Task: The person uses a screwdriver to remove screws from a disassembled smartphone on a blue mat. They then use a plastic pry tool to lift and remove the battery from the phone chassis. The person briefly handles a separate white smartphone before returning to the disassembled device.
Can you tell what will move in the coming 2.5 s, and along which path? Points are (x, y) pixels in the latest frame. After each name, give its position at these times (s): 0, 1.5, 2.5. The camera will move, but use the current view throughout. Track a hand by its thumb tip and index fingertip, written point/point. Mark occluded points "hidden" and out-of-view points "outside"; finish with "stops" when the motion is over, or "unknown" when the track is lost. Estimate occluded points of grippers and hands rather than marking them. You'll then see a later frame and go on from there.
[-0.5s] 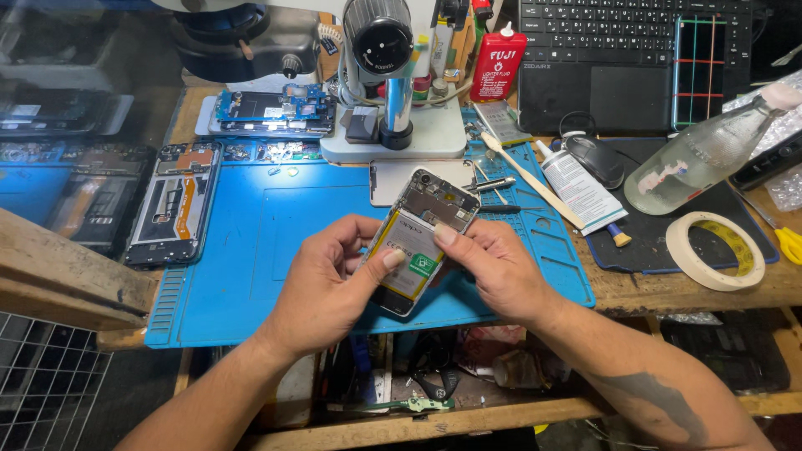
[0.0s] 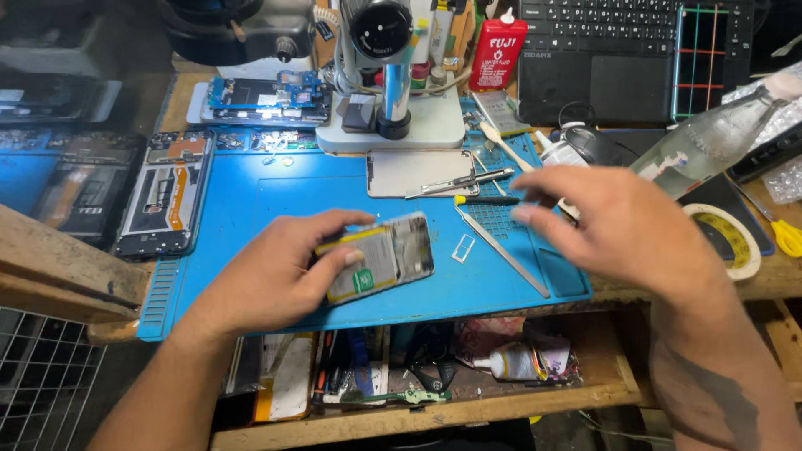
disassembled smartphone with exposed battery: (373, 258) (383, 268) (401, 278)
slim metal screwdriver: (460, 183) (492, 155) hidden
left hand: (355, 252)/(369, 221) (386, 309)/(377, 238) (378, 206)/(370, 198)
right hand: (519, 216)/(516, 185) (506, 178)/(515, 160) (488, 172)/(488, 161)

